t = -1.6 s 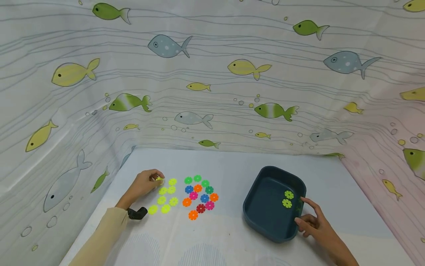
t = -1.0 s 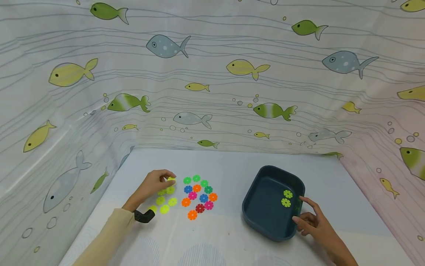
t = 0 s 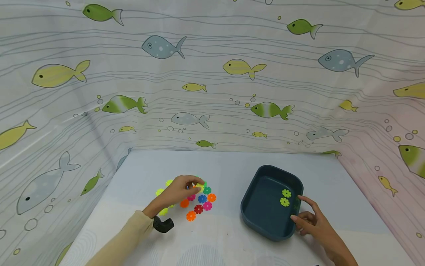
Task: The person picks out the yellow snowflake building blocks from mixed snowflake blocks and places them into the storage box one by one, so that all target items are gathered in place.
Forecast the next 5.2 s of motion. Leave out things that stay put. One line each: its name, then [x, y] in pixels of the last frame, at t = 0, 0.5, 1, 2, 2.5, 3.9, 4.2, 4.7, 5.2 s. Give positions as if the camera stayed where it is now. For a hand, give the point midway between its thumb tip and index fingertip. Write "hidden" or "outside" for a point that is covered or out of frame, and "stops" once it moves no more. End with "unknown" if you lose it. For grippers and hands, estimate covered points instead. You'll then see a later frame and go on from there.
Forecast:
yellow snowflake block: [200, 187] [214, 191] [223, 195] [238, 197] [248, 198] [274, 198] [279, 198] [283, 203] [283, 209]
left hand: [198, 188] [212, 194] [221, 197] [237, 199] [246, 200] [272, 200] [277, 200] [281, 205] [282, 210]

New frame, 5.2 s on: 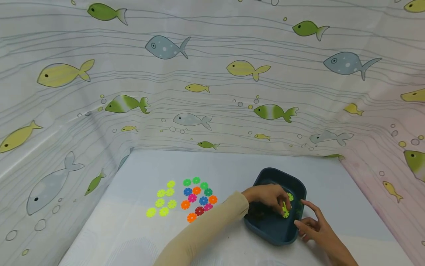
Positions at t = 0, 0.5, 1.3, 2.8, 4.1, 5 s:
left hand: [284, 214] [284, 219] [284, 211] [244, 193] [186, 184] [168, 184]

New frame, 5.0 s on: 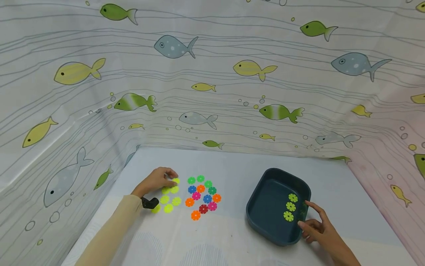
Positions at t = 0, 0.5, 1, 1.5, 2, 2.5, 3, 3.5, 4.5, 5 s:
yellow snowflake block: [176, 181] [175, 180] [175, 181] [179, 177] [188, 175] [199, 177] [210, 179] [220, 182] [249, 188] [260, 192]
left hand: [172, 182] [171, 182] [172, 179] [176, 177] [183, 175] [195, 176] [206, 179] [217, 182] [246, 188] [257, 192]

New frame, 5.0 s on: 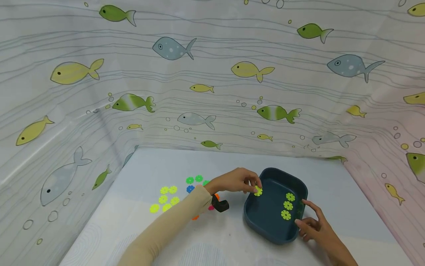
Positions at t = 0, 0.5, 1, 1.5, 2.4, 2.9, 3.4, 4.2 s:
yellow snowflake block: [258, 191] [265, 197] [275, 200] [281, 207] [284, 222] [284, 224] stops
left hand: [255, 192] [262, 197] [273, 199] [281, 207] [284, 222] [283, 224] [282, 220] [266, 198]

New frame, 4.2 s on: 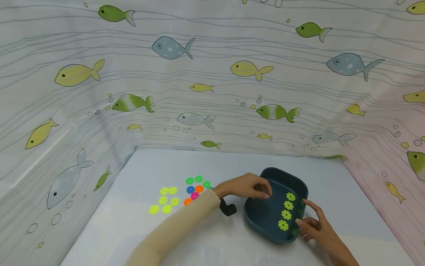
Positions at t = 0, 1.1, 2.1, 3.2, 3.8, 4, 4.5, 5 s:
yellow snowflake block: [165, 191] [165, 191] [165, 191] [165, 191] [164, 189] [164, 189] [167, 185] [175, 185]
left hand: [266, 198] [214, 193] [173, 191] [161, 191] [161, 190] [161, 191] [164, 187] [172, 187]

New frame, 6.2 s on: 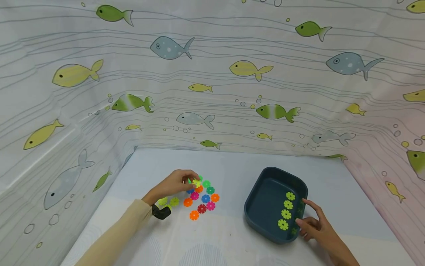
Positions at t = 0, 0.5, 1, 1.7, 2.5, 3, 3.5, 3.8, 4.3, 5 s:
yellow snowflake block: [197, 183] [207, 182] [216, 185] [230, 187] [248, 191] [263, 195] [274, 200] [279, 203] [282, 216] [279, 230]
left hand: [194, 185] [204, 185] [213, 186] [228, 188] [246, 192] [262, 195] [274, 200] [279, 203] [284, 217] [280, 229]

